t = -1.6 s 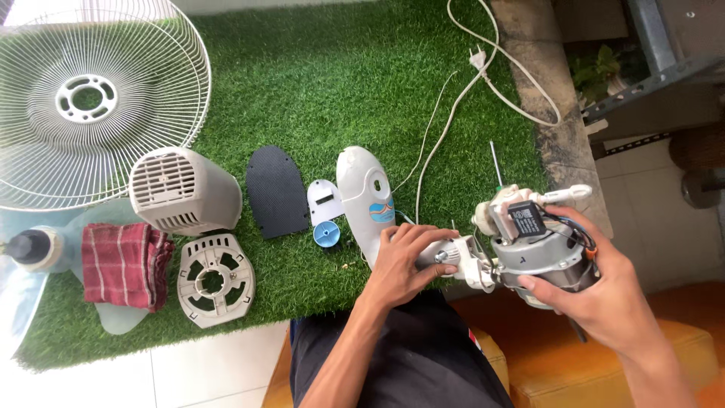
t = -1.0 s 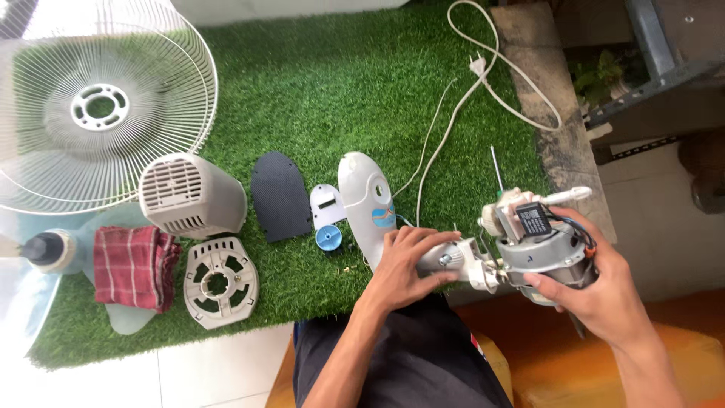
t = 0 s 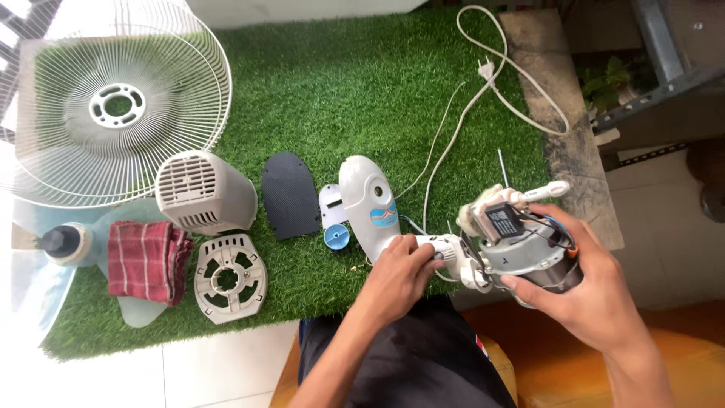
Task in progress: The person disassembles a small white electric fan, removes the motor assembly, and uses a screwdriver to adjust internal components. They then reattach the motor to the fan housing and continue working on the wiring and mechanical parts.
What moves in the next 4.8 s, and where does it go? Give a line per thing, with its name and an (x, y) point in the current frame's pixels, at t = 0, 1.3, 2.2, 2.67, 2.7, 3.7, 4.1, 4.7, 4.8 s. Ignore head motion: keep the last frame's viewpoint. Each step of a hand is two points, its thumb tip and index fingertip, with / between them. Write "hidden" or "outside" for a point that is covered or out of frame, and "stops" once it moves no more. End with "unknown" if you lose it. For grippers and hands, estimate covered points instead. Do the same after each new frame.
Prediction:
white fan stand with exposed motor: (471, 261) (477, 261) (491, 276) (483, 306) (483, 306) (479, 302) (479, 304) stops
metal hinge bolt: (437, 256) (442, 260) (455, 287) (443, 330) stops
left hand: (438, 265)/(429, 262) (450, 278)/(455, 235) (478, 315)/(465, 259) (461, 351)/(453, 302) (459, 351)/(451, 302) (468, 356)/(449, 293) (464, 356)/(447, 300) (465, 358)/(439, 306) (460, 362)/(440, 314)
right hand: (509, 281)/(535, 208) (519, 273)/(535, 204) (571, 227)/(533, 170) (603, 292)/(545, 219) (599, 298)/(545, 220) (492, 308)/(482, 286) (495, 315)/(480, 286) (486, 317)/(473, 310) (493, 313)/(475, 311)

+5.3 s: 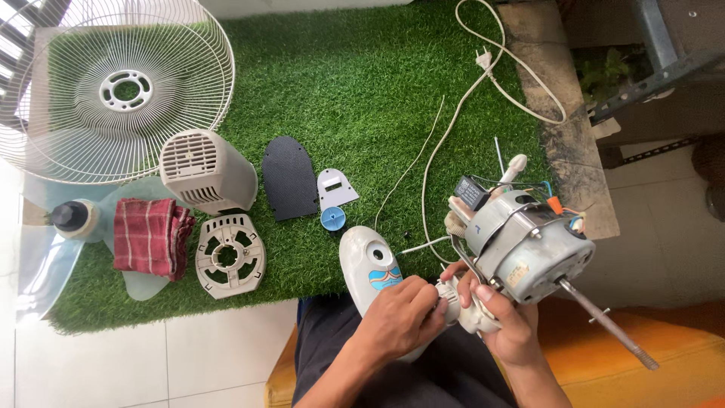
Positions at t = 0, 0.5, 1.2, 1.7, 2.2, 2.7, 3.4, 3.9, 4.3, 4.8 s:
right hand: (484, 288)/(474, 294) (496, 314)/(490, 303) (482, 317)/(479, 307) (482, 314)/(478, 304) (481, 314)/(478, 304) (478, 313)/(475, 303) (479, 311)/(476, 302) (476, 310)/(474, 300) (484, 305)/(477, 295) (487, 302)/(480, 291)

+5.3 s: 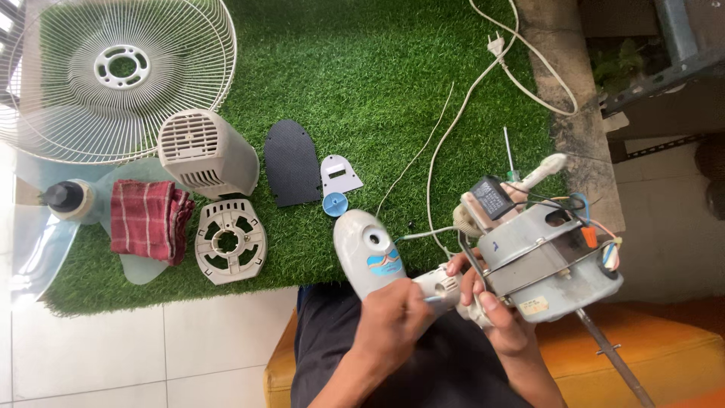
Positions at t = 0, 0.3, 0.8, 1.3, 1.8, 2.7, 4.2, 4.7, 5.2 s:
metal hinge bolt: (432, 298) (410, 285) (436, 257) stops
left hand: (421, 291)/(424, 304) (397, 274)/(410, 281) (423, 253)/(421, 262) (419, 251)/(421, 265) (424, 245)/(424, 261) stops
right hand: (486, 299)/(480, 285) (503, 289)/(493, 283) (514, 276)/(505, 274) (511, 261)/(500, 263) (515, 259)/(503, 264) (510, 252)/(502, 259) (516, 267)/(507, 271) stops

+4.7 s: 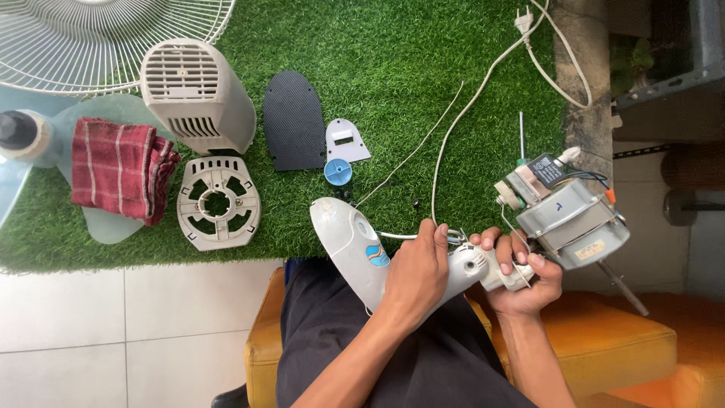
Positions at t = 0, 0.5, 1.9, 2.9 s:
left hand: (443, 228)/(434, 242) (447, 231)/(436, 246) (443, 230)/(431, 243) (455, 245)/(442, 252)

